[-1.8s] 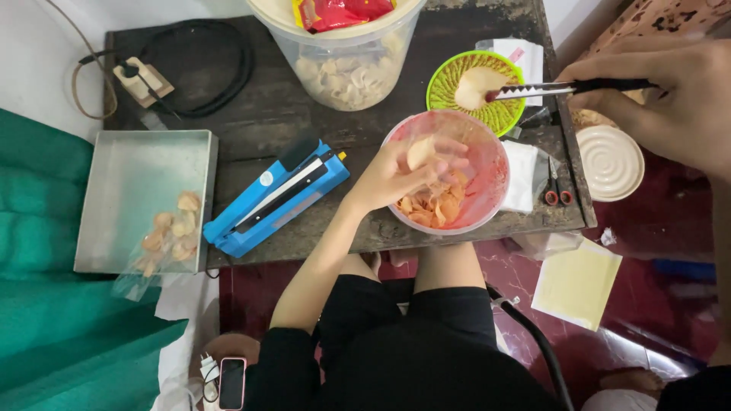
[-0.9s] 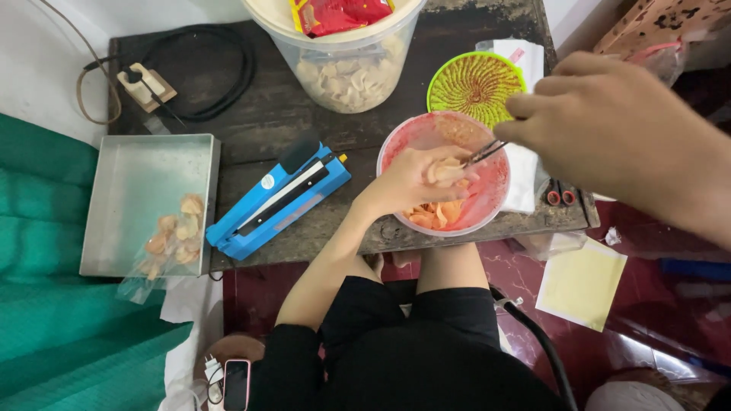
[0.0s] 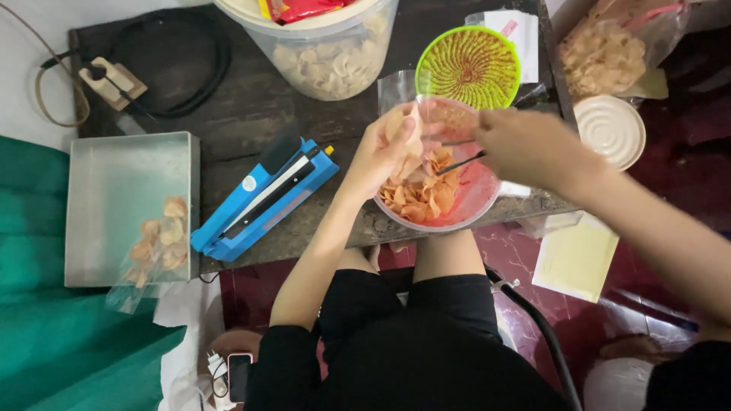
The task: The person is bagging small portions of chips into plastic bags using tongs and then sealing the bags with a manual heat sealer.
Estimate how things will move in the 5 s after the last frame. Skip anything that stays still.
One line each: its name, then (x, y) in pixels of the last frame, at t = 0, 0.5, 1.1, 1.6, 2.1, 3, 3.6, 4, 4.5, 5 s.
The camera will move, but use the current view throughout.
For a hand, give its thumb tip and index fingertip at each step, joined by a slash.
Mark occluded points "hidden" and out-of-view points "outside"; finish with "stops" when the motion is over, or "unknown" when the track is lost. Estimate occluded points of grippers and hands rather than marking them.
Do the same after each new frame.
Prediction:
small clear bag of chips: (404, 131) (416, 128) (412, 136) (315, 212) (291, 233) (295, 215) (289, 210) stops
blue heat sealer: (265, 201) (265, 201) (265, 201) (265, 201) (265, 201) (265, 201) (265, 201) (264, 191) (271, 191) (273, 188)
left hand: (418, 123)/(432, 106) (442, 115)/(446, 102) (426, 128)/(426, 97) (265, 217)/(287, 189) (242, 231)/(233, 216) (267, 208)/(254, 191) (265, 221)/(258, 202) (210, 161)/(215, 161) (229, 159)/(233, 164) (231, 164)/(238, 166)
right hand: (493, 151)/(480, 140) (452, 154)/(451, 161) (429, 124)/(425, 117) (323, 194)/(328, 200) (289, 210)/(292, 217) (275, 219)/(267, 201) (273, 207)/(269, 192) (273, 207)/(264, 195) (270, 203)/(260, 194) (277, 196)/(267, 186)

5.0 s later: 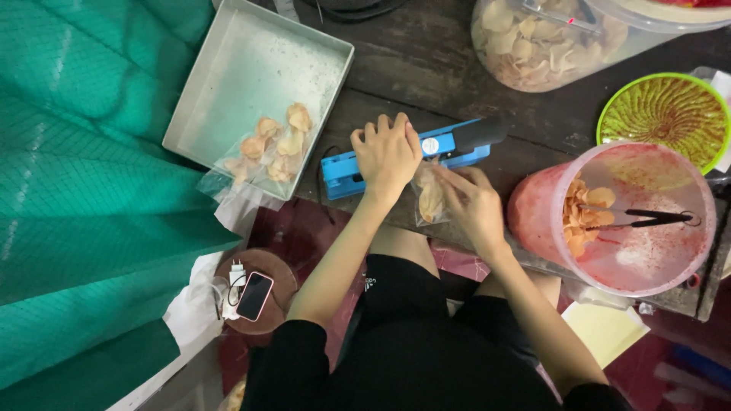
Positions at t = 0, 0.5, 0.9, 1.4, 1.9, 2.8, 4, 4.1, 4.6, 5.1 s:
left hand: (408, 124)/(404, 126) (409, 125)/(406, 126) (413, 127)/(409, 127) (411, 127)/(407, 127) (410, 127)/(406, 127) (411, 127)/(408, 130) (400, 207)/(408, 228) (404, 214)/(413, 221) (407, 194)/(418, 190) (421, 194)/(426, 178)
right hand: (440, 181)/(435, 166) (461, 61)/(453, 43) (450, 81)/(446, 75) (450, 84)/(446, 82) (451, 85)/(445, 84) (450, 85)/(446, 84) (464, 190)/(459, 212) (455, 197)/(457, 215) (433, 180)/(432, 185) (431, 202)/(427, 205)

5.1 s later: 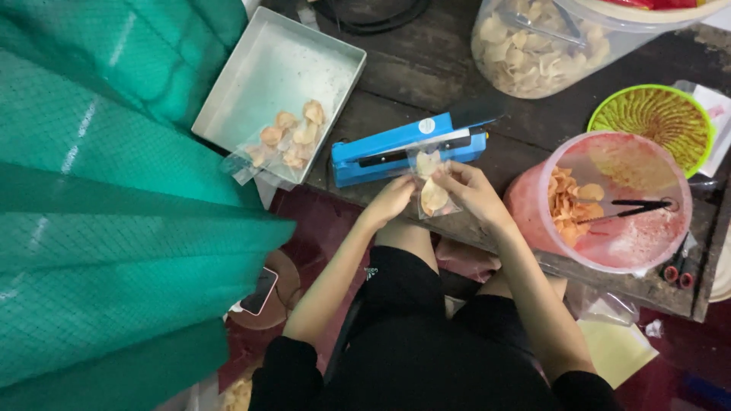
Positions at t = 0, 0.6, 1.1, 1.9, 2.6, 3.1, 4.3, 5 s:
small clear bag of chips: (432, 186) (497, 221) (601, 300) (642, 326) (577, 283) (378, 190) (275, 121) (275, 121)
left hand: (420, 179)/(426, 167) (501, 224)/(494, 196) (621, 295)/(627, 276) (688, 356)/(673, 293) (601, 293)/(573, 225) (370, 202)/(328, 161) (322, 112)/(308, 83) outside
right hand: (427, 174)/(423, 179) (501, 243)/(504, 229) (625, 287)/(649, 277) (708, 333)/(716, 335) (621, 270)/(634, 261) (379, 199)/(383, 169) (231, 165)/(210, 127) outside

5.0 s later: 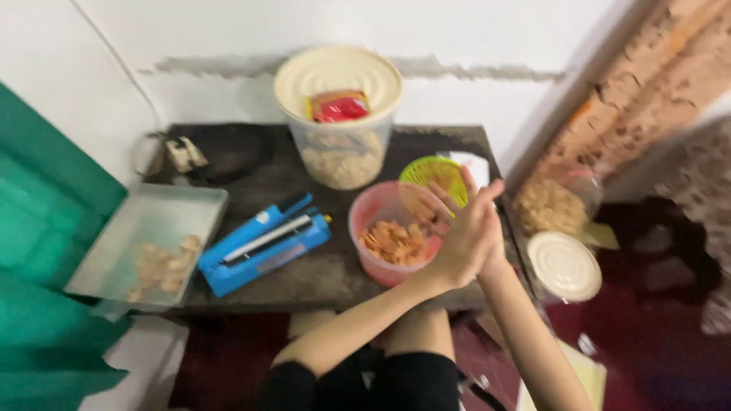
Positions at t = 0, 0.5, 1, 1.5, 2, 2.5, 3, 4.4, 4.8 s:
empty clear plastic bag: hidden hidden (481, 246) (501, 244) (532, 236) (439, 253) (368, 287) (368, 270) (363, 269)
left hand: (480, 220)/(489, 179) (503, 281)/(514, 259) (490, 270)/(485, 243) (494, 246)/(501, 235) (512, 247)/(503, 220) (429, 268)/(422, 218) (379, 288)/(374, 224) (386, 293)/(378, 239) (376, 295)/(375, 237)
right hand: (483, 190)/(465, 168) (587, 238)/(579, 223) (500, 258)/(500, 235) (513, 242)/(517, 227) (544, 238)/(556, 225) (442, 252)/(446, 239) (382, 291)/(378, 270) (393, 289)/(390, 278) (407, 270)/(377, 283)

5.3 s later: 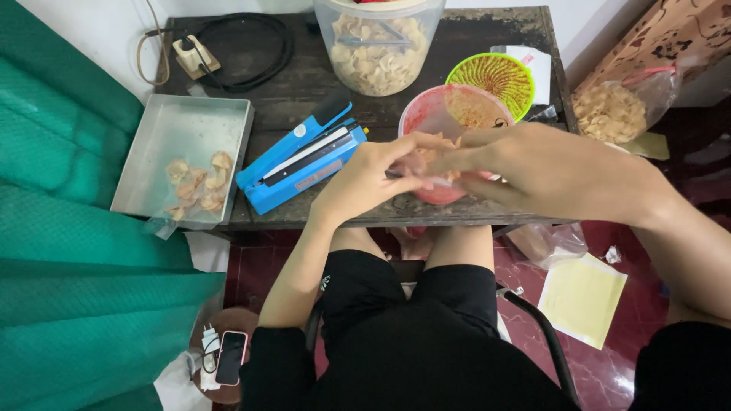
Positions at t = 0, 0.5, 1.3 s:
empty clear plastic bag: (420, 177) (407, 187) (424, 175)
left hand: (432, 188)/(447, 147) (432, 210)/(447, 146) (436, 208)/(437, 112)
right hand: (459, 181)/(417, 166) (448, 193)/(414, 189) (437, 183)/(438, 181)

